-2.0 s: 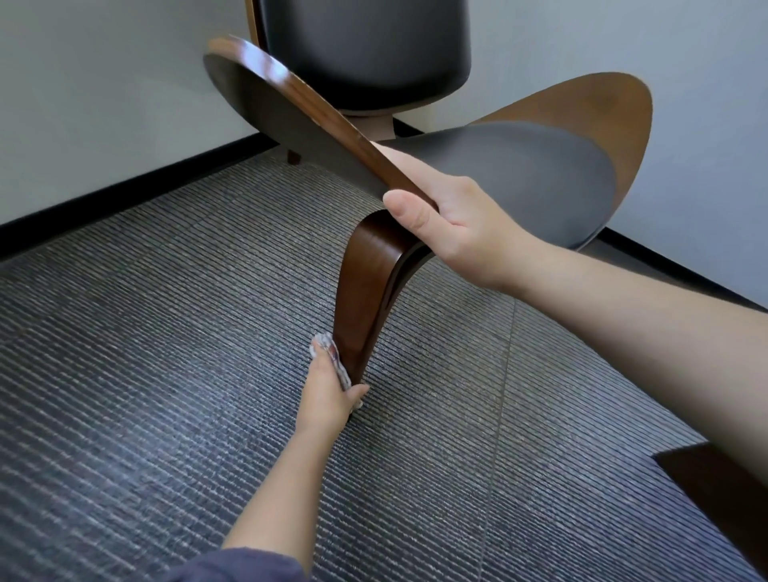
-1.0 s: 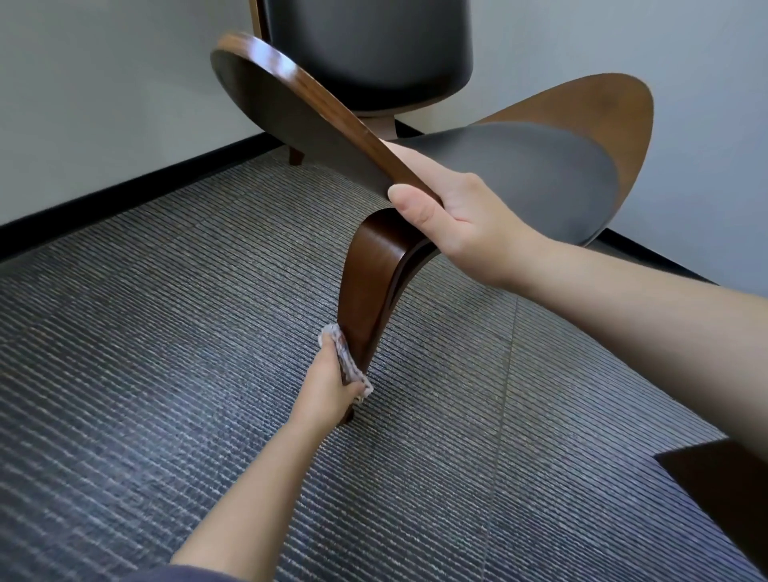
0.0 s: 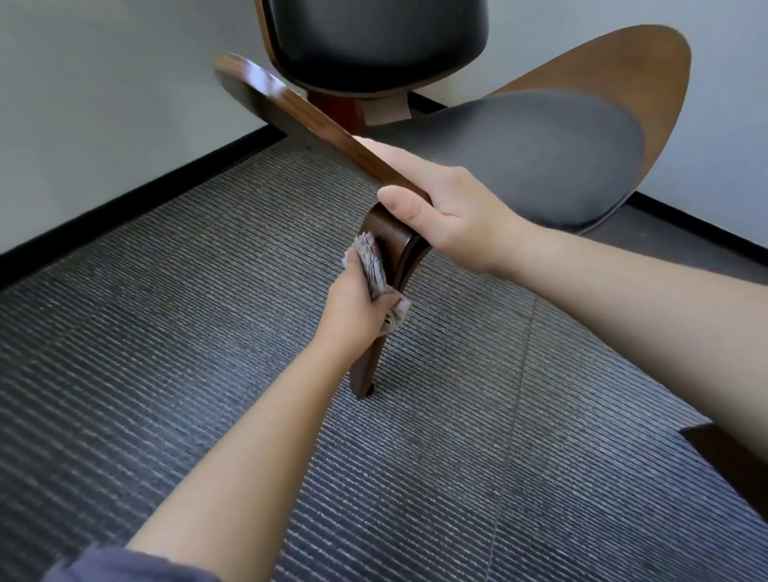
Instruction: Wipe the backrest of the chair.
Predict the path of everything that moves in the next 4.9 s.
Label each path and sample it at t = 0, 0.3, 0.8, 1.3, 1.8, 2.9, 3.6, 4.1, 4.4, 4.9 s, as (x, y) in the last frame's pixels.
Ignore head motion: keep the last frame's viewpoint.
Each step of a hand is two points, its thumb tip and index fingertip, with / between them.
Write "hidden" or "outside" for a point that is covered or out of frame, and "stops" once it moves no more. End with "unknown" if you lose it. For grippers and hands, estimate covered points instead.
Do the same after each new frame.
small grey patterned cloth: (376, 277) (367, 298) hidden outside (444, 61) (390, 117) (398, 114) (403, 100) (391, 106) (390, 110)
left hand: (396, 290)/(363, 250) (398, 309)/(356, 234) unknown
right hand: (381, 187)/(361, 140) (381, 196)/(364, 149) outside outside (454, 49)/(449, 66) (398, 115)/(388, 121) (404, 117)/(394, 119) (393, 109)/(386, 120) (384, 114)/(377, 130) (382, 112)/(378, 132)

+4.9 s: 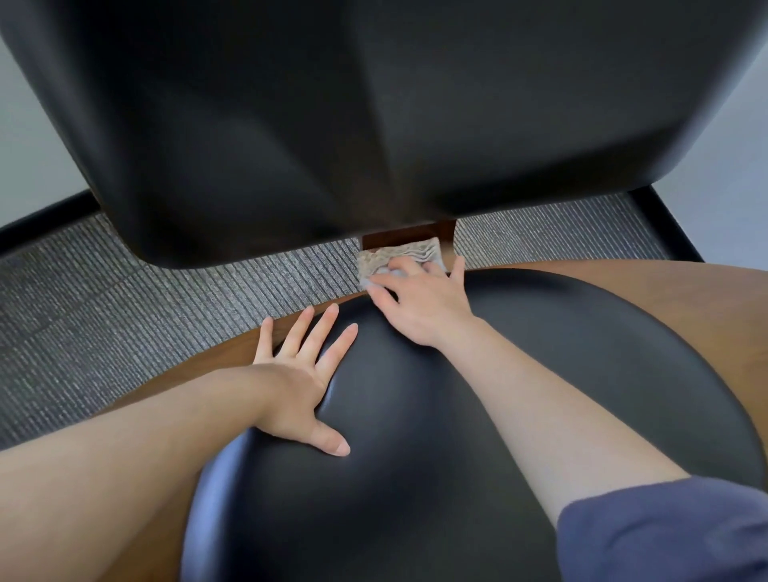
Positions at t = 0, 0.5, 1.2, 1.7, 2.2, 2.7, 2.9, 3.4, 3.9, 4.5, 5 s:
small grey patterned cloth: (400, 258) (417, 243) (397, 243) (433, 238) (395, 257) (389, 265) (439, 256) (390, 267) (383, 273) (151, 381) hidden
left hand: (348, 452)/(352, 324) (345, 450)/(348, 324) (347, 452)/(349, 325) (348, 452)/(350, 324) (347, 452)/(349, 323) (348, 452)/(349, 324) (347, 452)/(349, 325) (348, 450)/(348, 325) (355, 321)/(339, 261) unknown
right hand: (372, 280)/(371, 276) (393, 271)/(388, 252) (386, 273)/(381, 245) (415, 267)/(411, 242) (371, 283)/(370, 266) (371, 292)/(364, 277) (437, 270)/(425, 265) (404, 268)/(399, 270) (420, 265)/(396, 262) (300, 273)/(316, 307) unknown

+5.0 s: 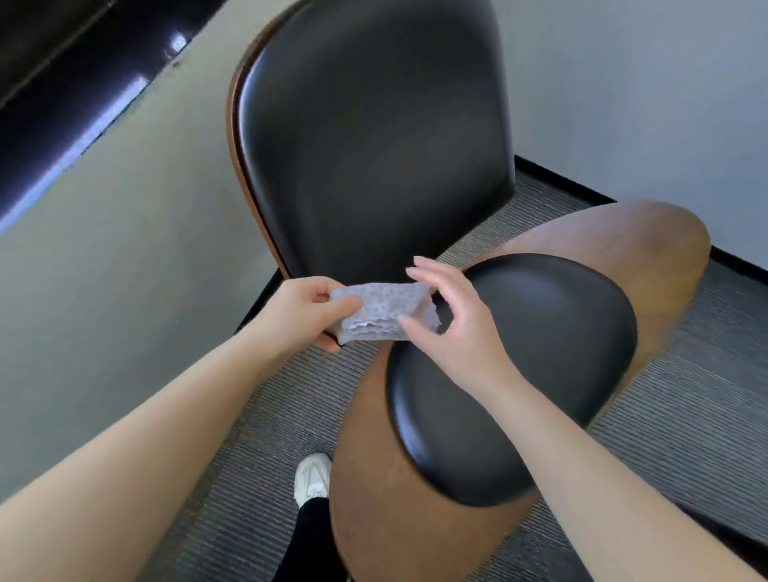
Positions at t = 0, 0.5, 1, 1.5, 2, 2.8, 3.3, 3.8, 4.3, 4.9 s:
small grey patterned cloth: (383, 311) (373, 154) (310, 55) outside (498, 80) (503, 173) (498, 186) (494, 77) (476, 1) outside
left hand: (358, 300)/(357, 308) (275, 91)/(292, 87) (286, 18)/(299, 7) outside outside outside outside outside outside outside
right hand: (400, 315)/(407, 271) (379, 165)/(381, 153) (324, 88)/(313, 28) (412, 4)/outside (510, 77)/(504, 76) (513, 170)/(513, 163) (509, 182)/(507, 179) (496, 82)/(511, 71) (466, 23)/outside outside

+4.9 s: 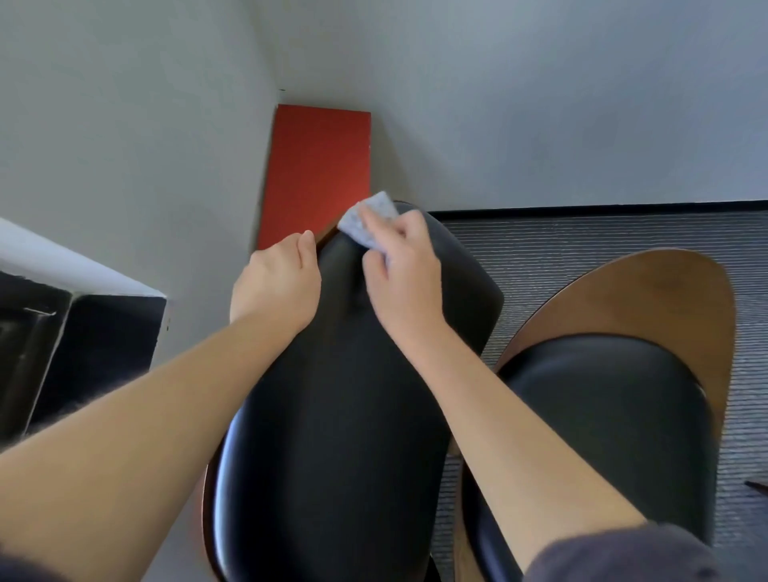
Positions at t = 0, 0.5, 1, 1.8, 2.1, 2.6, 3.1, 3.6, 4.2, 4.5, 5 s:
small grey patterned cloth: (367, 220) (451, 276) (466, 314) (444, 302) (409, 263) (305, 287) (349, 302) (451, 342) (449, 349) (454, 399) (457, 407)
left hand: (299, 229)/(305, 271) (307, 225)/(305, 266) (320, 226)/(306, 264) (309, 226)/(310, 269) (290, 247)/(289, 292) (252, 291)/(272, 322) (239, 312)/(251, 332) (235, 314)/(244, 344) (244, 315)/(253, 352) (241, 315)/(250, 347) (244, 313)/(250, 345)
right hand: (379, 245)/(365, 202) (446, 295)/(455, 264) (464, 319)/(468, 296) (448, 305)/(460, 280) (411, 280)/(425, 241) (324, 315)/(300, 271) (363, 328)/(354, 282) (449, 355)/(459, 328) (449, 362)/(458, 337) (457, 392)/(456, 387) (457, 399)/(455, 391)

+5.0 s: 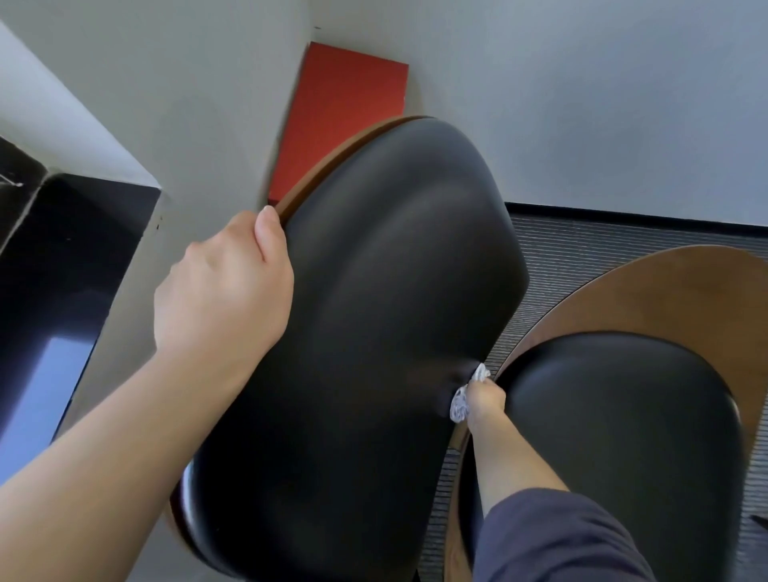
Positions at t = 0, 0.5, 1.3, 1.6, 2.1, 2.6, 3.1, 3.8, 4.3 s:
small grey patterned cloth: (468, 391) (455, 240) (276, 197) (222, 266) (172, 446) (218, 562) outside outside outside
left hand: (258, 203)/(259, 254) (255, 202)/(273, 249) (174, 309)/(241, 324) (182, 346)/(243, 348) (124, 358)/(206, 351) (196, 341)/(227, 313) (197, 390)/(217, 367) (190, 395)/(190, 350) (246, 443)/(263, 377)
right hand: (469, 383)/(466, 375) (461, 245)/(475, 217) (297, 200)/(279, 179) (245, 276)/(222, 246) (199, 472)/(162, 429) (226, 568)/outside outside outside outside

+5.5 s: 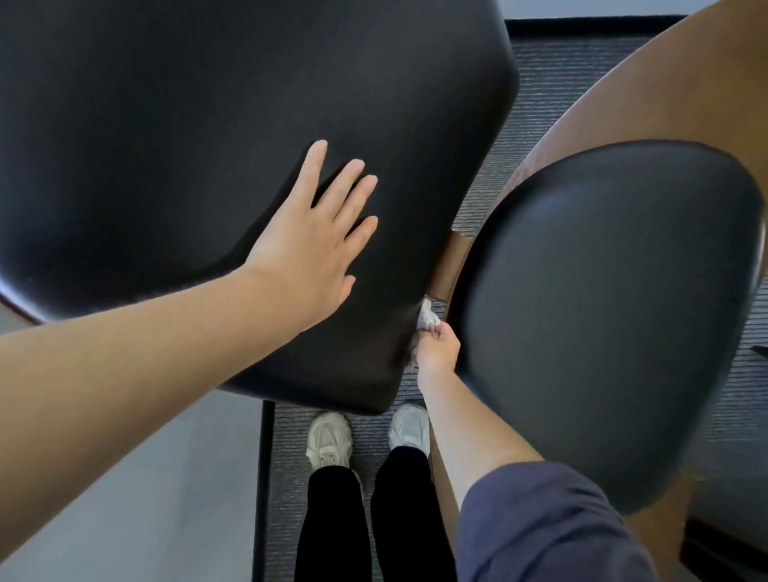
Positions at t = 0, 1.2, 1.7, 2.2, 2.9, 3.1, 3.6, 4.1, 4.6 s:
small grey patterned cloth: (425, 324) (485, 173) (523, 100) (511, 41) outside outside outside outside outside
left hand: (363, 272)/(387, 203) (435, 181)/(470, 138) (438, 179)/(474, 132) (438, 180)/(474, 134) (386, 93)/(432, 36) (357, 40)/outside outside outside outside
right hand: (420, 331)/(416, 325) (489, 163)/(484, 163) (530, 86)/(519, 95) (526, 56)/(507, 43) outside outside outside outside outside

